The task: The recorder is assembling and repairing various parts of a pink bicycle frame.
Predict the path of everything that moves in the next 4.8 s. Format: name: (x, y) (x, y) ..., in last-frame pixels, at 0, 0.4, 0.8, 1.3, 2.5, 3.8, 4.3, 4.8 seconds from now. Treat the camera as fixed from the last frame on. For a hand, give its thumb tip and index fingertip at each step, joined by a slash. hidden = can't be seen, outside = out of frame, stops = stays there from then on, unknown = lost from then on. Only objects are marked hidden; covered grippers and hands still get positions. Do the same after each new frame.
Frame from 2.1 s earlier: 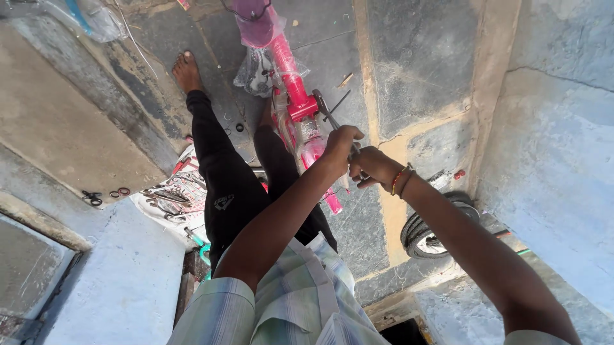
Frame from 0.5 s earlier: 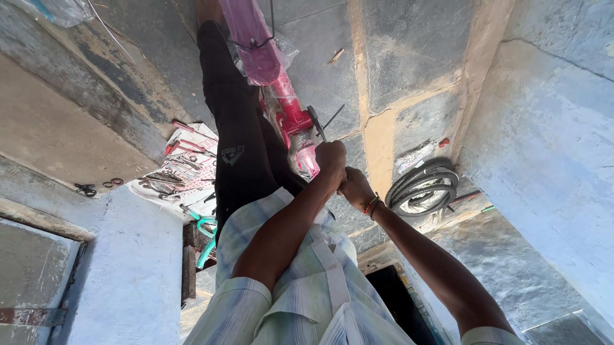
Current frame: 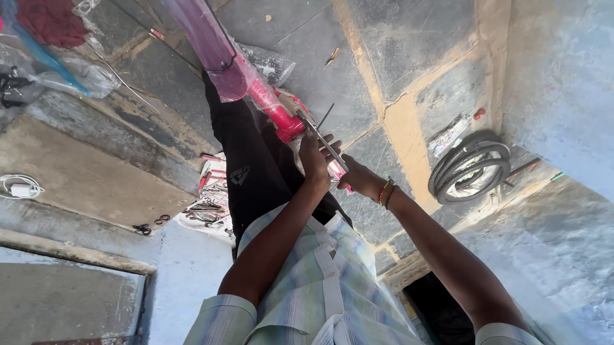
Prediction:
pink bicycle frame: (288, 127) (288, 127) (288, 127) (318, 106) (344, 77) (344, 96) (345, 95) (349, 83)
steel slip-joint pliers: (322, 141) (358, 137) (400, 149) (326, 203) (287, 211) (276, 202) (254, 220) (266, 171)
thin metal Allen key: (325, 117) (356, 136) hidden hidden hidden hidden hidden hidden
left hand: (312, 133)/(318, 131) (329, 148)/(329, 146) (377, 181)/(379, 162) (368, 120)/(373, 117) (396, 106)/(401, 104) (387, 160)/(395, 130) (403, 135)/(394, 121) (392, 118)/(381, 112)
right hand: (340, 184)/(339, 158) (356, 178)/(352, 178) (392, 167)/(381, 168) (323, 212)/(316, 212) (282, 228)/(275, 232) (275, 221)/(267, 225) (252, 236)/(244, 239) (269, 186)/(265, 187)

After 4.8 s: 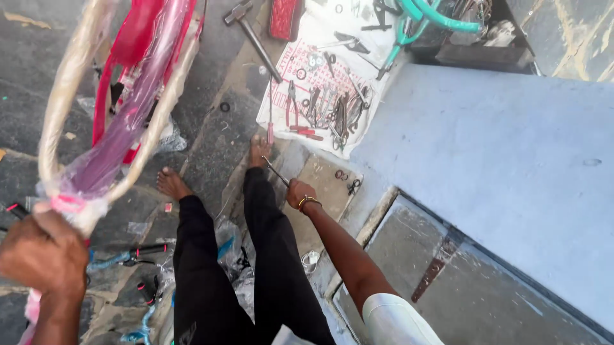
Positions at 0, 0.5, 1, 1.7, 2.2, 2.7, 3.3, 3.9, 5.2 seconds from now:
pink bicycle frame: (77, 206) hidden hidden (182, 143) (161, 173) (166, 177) (162, 177) (162, 179) (168, 178)
steel slip-joint pliers: (277, 173) (250, 54) (250, 54) hidden hidden hidden hidden hidden hidden
large rusty open-end spanner: hidden (350, 66) (350, 59) (175, 167) (78, 192) (45, 187) (24, 165) (20, 180) (42, 181)
right hand: (290, 187)/(294, 184) (279, 70)/(286, 64) (350, 73)/(354, 76) (220, 182)/(217, 166) (147, 179)/(141, 163) (112, 167)/(116, 161) (109, 161)/(113, 151) (104, 172)/(112, 165) (114, 162)/(115, 156)

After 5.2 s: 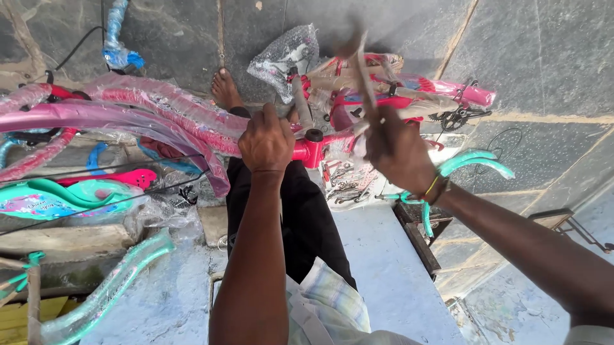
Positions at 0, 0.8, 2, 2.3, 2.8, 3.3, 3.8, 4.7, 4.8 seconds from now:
large rusty open-end spanner: (367, 91) (350, 116) (363, 153) (390, 90) (348, 123) (343, 150) (372, 102) (345, 149) (364, 131)
left hand: (277, 118)/(269, 111) (282, 113)/(255, 88) (283, 118)/(268, 99) (283, 114)/(265, 96) (284, 113)/(260, 90) (283, 112)/(261, 89) (286, 113)/(266, 92) stops
right hand: (372, 135)/(376, 132) (365, 157)/(366, 153) (350, 190)/(354, 176) (370, 138)/(366, 129) (366, 162)/(359, 153) (368, 163)/(368, 153) (370, 144)/(368, 142) (370, 167)/(368, 149) (371, 172)/(368, 155)

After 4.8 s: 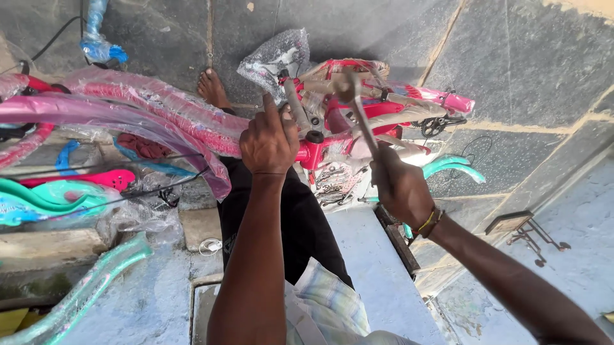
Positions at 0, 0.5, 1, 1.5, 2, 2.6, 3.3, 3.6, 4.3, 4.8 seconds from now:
pink bicycle frame: (310, 153) (310, 153) (308, 154) (311, 153) (314, 150) (313, 152) (314, 157) (314, 166) (313, 161) (311, 167)
large rusty open-end spanner: (366, 129) (351, 161) (343, 142) (350, 152) (373, 115) (371, 70) (358, 124) (355, 126) (353, 138) (348, 152)
left hand: (287, 111)/(266, 90) (288, 113)/(269, 92) (288, 113)/(265, 93) (297, 114)/(262, 88) (301, 114)/(270, 91) (298, 117)/(270, 99) (290, 127)/(274, 105) stops
right hand: (373, 171)/(370, 153) (354, 187)/(355, 182) (359, 171)/(361, 176) (371, 175)/(369, 175) (378, 138)/(364, 129) (369, 105)/(366, 93) (362, 144)/(367, 146) (364, 131)/(375, 115) (356, 151)/(366, 146) (355, 146)/(360, 140)

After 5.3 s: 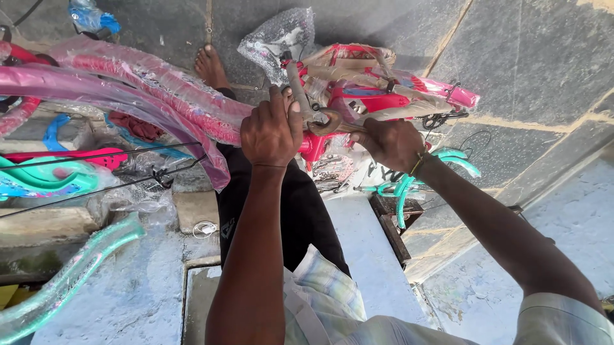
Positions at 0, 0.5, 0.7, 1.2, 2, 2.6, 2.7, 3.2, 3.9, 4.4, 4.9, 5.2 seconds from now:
pink bicycle frame: (311, 145) (310, 145) (312, 143) (315, 146) (309, 145) (307, 141) (311, 144) (305, 138) (341, 177) (403, 141) stops
large rusty open-end spanner: (355, 128) (356, 124) (364, 112) (356, 111) (349, 116) (360, 110) (358, 112) (358, 98) (352, 209) (392, 157) stops
small black ring: hidden hidden hidden hidden hidden hidden hidden hidden (309, 122) (309, 122) (296, 125) (300, 120)
left hand: (298, 100)/(279, 81) (299, 100)/(279, 82) (297, 98)/(277, 80) (301, 103)/(277, 83) (302, 102)/(278, 83) (298, 101)/(274, 83) (299, 101)/(274, 83) (295, 99)/(274, 82) (332, 189)/(317, 183) (335, 198)/(329, 189) (328, 192)/(321, 189) (333, 187)/(325, 185)
right hand: (364, 123)/(371, 125) (367, 121)/(377, 127) (381, 110)/(379, 116) (365, 115)/(367, 119) (360, 117)/(367, 119) (360, 130)/(373, 133) (362, 122)/(371, 129) (363, 116)/(369, 125) (321, 205)/(321, 208) (316, 149)/(317, 146) (320, 139)/(324, 132) (344, 162)/(353, 157)

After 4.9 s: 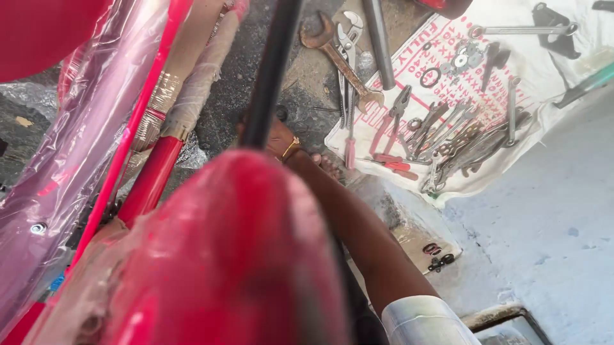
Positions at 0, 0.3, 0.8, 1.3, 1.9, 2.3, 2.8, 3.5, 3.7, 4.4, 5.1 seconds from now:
steel slip-joint pliers: (347, 62) (347, 62) (347, 62) (347, 62) (369, 61) outside outside outside outside outside outside
small black ring: (279, 113) (292, 92) (311, 60) (327, 34) (327, 34) (327, 34) (327, 34) hidden hidden hidden hidden
left hand: (318, 223)/(317, 218) (309, 216)/(311, 211) (322, 217)/(325, 213) (311, 216)/(315, 210) (311, 226)/(316, 217) outside outside outside outside outside outside
right hand: (259, 138)/(251, 123) (335, 126)/(338, 102) (330, 101)/(331, 89) (341, 82)/(351, 74) (362, 81)/(375, 77) outside outside outside outside outside outside

